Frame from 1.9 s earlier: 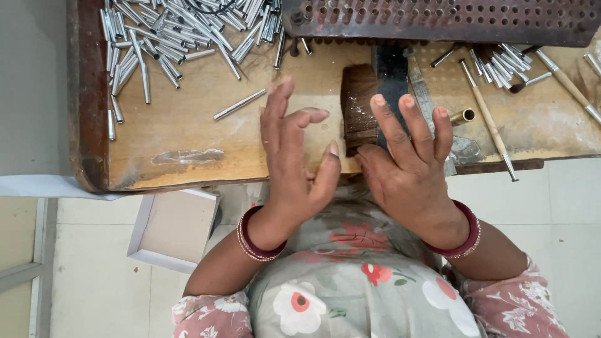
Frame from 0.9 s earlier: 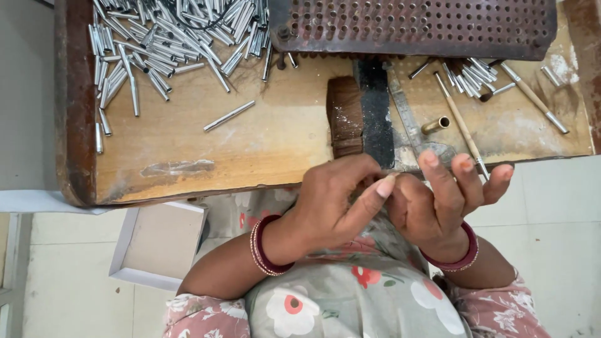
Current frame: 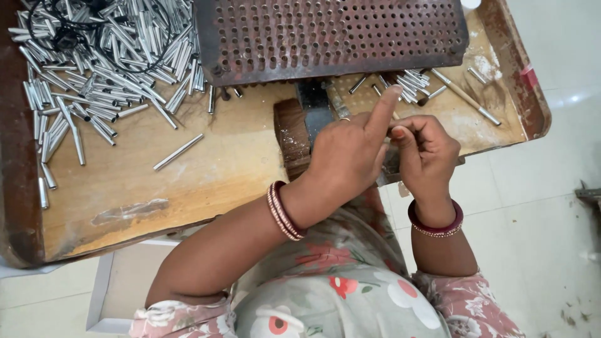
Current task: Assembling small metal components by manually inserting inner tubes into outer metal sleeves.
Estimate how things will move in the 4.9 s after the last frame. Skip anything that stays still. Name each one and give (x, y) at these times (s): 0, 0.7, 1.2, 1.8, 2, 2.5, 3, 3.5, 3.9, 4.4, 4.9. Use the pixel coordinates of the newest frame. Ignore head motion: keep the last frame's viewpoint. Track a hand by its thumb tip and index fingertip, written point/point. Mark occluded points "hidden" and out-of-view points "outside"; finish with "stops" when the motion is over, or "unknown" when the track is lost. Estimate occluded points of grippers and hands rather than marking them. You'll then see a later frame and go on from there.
silver metal sleeve: hidden hidden hidden hidden hidden hidden hidden hidden hidden (346, 173) (356, 193)
small tuft of brown bristles: (389, 130) hidden hidden hidden hidden (385, 128) (372, 176) (362, 180) (394, 166) (370, 180) (371, 192)
left hand: (384, 145)/(390, 86) (373, 157)/(384, 87) (267, 146)/(258, 145) (264, 149)/(252, 144) (266, 154)/(251, 149) (308, 164)/(296, 154) (364, 174)/(362, 176) (357, 183)/(359, 187) (116, 104)/(117, 98) (323, 191)/(344, 167) (343, 193)/(342, 185)
right hand: (398, 124)/(399, 126) (367, 171)/(390, 115) (361, 129)/(378, 122) (359, 134)/(374, 128) (360, 140)/(380, 122) (400, 121)/(399, 128) (389, 176)/(380, 174) (364, 176)/(375, 175) (404, 163)/(408, 157) (379, 179)/(379, 171) (387, 191)/(379, 183)

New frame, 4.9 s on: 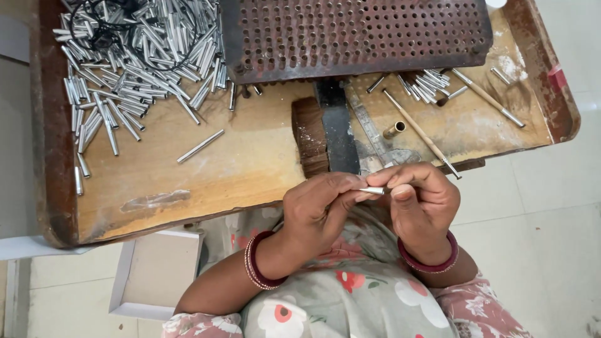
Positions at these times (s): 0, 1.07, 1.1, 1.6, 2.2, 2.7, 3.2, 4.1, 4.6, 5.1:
wooden rod tool with metal tips: (421, 133) (421, 133) (421, 133) (421, 133) (432, 140) (366, 179) (421, 113) stops
silver metal sleeve: (372, 191) (364, 194) (364, 194) (365, 197) (307, 158) (314, 157) (359, 190) (362, 213) (380, 212) (406, 191)
small tuft of brown bristles: (388, 191) hidden hidden hidden hidden (293, 150) (343, 183) (361, 194) (370, 199) (399, 176)
left hand: (359, 191)/(358, 182) (355, 195)/(353, 187) (356, 196)/(353, 188) (363, 201)/(359, 188) (305, 164)/(304, 154) (309, 161)/(307, 155) (353, 193)/(354, 185) (341, 194)/(343, 199) (373, 219)/(372, 212) (379, 231)/(365, 218)
right hand: (404, 190)/(396, 182) (386, 215)/(395, 180) (386, 216)/(396, 179) (380, 213)/(383, 185) (440, 141)/(443, 147) (383, 185)/(396, 181) (377, 198)/(386, 170) (362, 223)/(371, 211) (372, 233)/(385, 222) (415, 195)/(412, 189)

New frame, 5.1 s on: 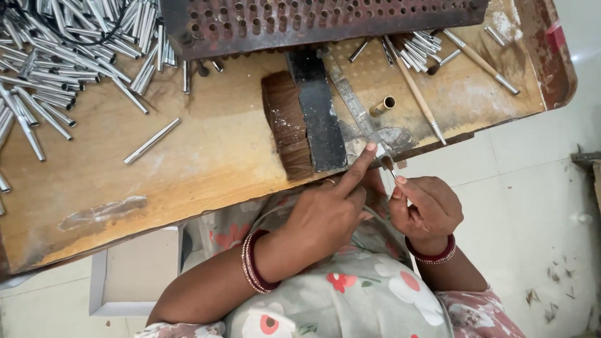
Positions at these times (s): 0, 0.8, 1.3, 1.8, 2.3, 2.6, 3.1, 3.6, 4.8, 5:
brass cylinder cup: (382, 106) (382, 106) (382, 106) (382, 106) (382, 106) (382, 106) (382, 106) hidden (399, 107) (397, 109)
silver metal sleeve: (394, 177) (387, 51) stops
small tuft of brown bristles: hidden hidden hidden (283, 156) (298, 159) (333, 179) (349, 172) (397, 108) hidden hidden
left hand: (367, 221)/(352, 208) (311, 162)/(286, 88) (299, 183)/(259, 107) (273, 173)/(254, 138) (295, 170)/(292, 157) (302, 186)/(292, 162) (343, 184)/(336, 193) (378, 118)/(399, 56) (273, 126)/(259, 121) (272, 123)/(258, 119)
right hand: (404, 182)/(402, 177) (426, 106)/(438, 90) (328, 167)/(334, 151) (291, 157)/(295, 151) (306, 155)/(313, 152) (345, 176)/(353, 166) (352, 184)/(356, 170) (407, 98)/(406, 102) (375, 105)/(394, 96) (374, 106)/(394, 97)

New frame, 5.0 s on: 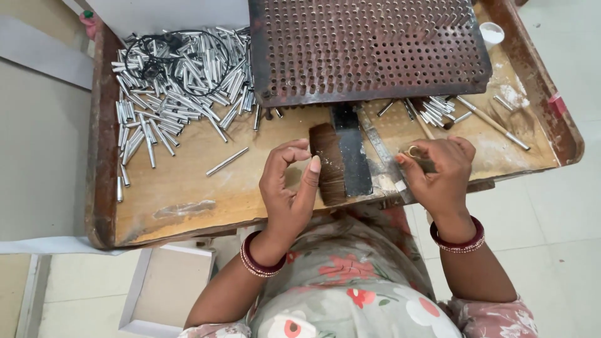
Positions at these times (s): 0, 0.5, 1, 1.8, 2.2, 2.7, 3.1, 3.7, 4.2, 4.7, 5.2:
brass cylinder cup: (419, 156) (418, 153) (405, 153) stops
small tuft of brown bristles: hidden hidden hidden (412, 195) (422, 200) (378, 205) (402, 196) (408, 191) (403, 209) hidden hidden
left hand: (316, 160)/(306, 157) (318, 163)/(308, 160) (328, 163)/(318, 157) (403, 193)/(401, 201) (381, 197)/(379, 204) (376, 209)/(374, 214) (254, 166)/(254, 155) (180, 123)/(184, 114) (373, 216)/(381, 199) (366, 221)/(377, 204) (361, 219)/(373, 206)
right hand: (399, 153)/(417, 146) (396, 153)/(413, 148) (405, 144)/(415, 140) (435, 196)/(427, 192) (430, 206)/(432, 202) (377, 220)/(382, 202) (408, 196)/(413, 187) (413, 190)/(419, 185) (418, 210)/(410, 202) (395, 214)/(403, 207) (402, 240)/(413, 199)

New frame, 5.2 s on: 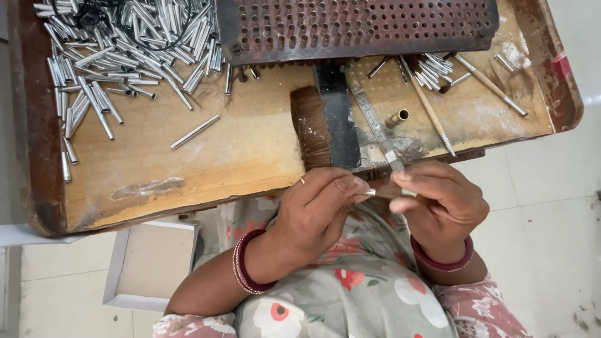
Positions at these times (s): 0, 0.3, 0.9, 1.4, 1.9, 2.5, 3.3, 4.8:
wooden rod tool with metal tips: (427, 106) (427, 106) (427, 106) (437, 121) (366, 178) (422, 112) stops
silver metal sleeve: (367, 192) (365, 196) (359, 195) (309, 159) (314, 160) (360, 192) (360, 209) (360, 216)
small tuft of brown bristles: hidden hidden (345, 189) (321, 171) (296, 152) (352, 189) hidden hidden
left hand: (345, 197)/(358, 183) (360, 198)/(359, 186) (358, 201)/(353, 182) (308, 167)/(308, 155) (313, 166)/(313, 159) (362, 201)/(355, 188) (340, 193)/(341, 194) (344, 199)/(348, 197)
right hand: (389, 218)/(401, 174) (383, 248)/(396, 174) (370, 202)/(374, 191) (440, 128)/(448, 135) (386, 183)/(395, 179) (370, 206)/(373, 177) (362, 221)/(367, 207) (361, 222)/(365, 209)

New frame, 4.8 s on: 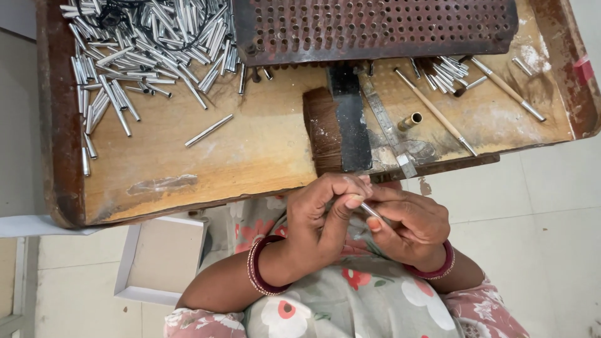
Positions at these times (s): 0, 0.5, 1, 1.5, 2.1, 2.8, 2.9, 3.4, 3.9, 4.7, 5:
silver metal sleeve: (370, 211) (381, 203) (429, 184) (414, 189) hidden hidden hidden hidden hidden hidden hidden
small tuft of brown bristles: hidden (375, 190) (423, 168) (408, 174) hidden hidden hidden hidden hidden hidden hidden
small tuft of brown bristles: hidden hidden hidden hidden hidden (320, 163) (321, 163) (341, 159) (379, 173) (425, 118) (419, 121)
left hand: (356, 194)/(359, 192) (368, 204)/(368, 198) (392, 227)/(384, 205) (390, 222)/(371, 210) (333, 174)/(317, 122) (300, 170)/(275, 135) (314, 171)/(304, 142) (319, 172)/(317, 161) (375, 180)/(370, 185) (404, 131)/(426, 74) (399, 130)/(427, 73)
right hand: (371, 218)/(375, 205) (372, 219)/(380, 210) (424, 193)/(435, 186) (422, 193)/(422, 187) (382, 163)/(388, 150) (329, 164)/(332, 157) (329, 160)/(336, 157) (349, 158)/(356, 154) (376, 187)/(386, 171) (428, 116)/(429, 119) (421, 121)/(423, 111)

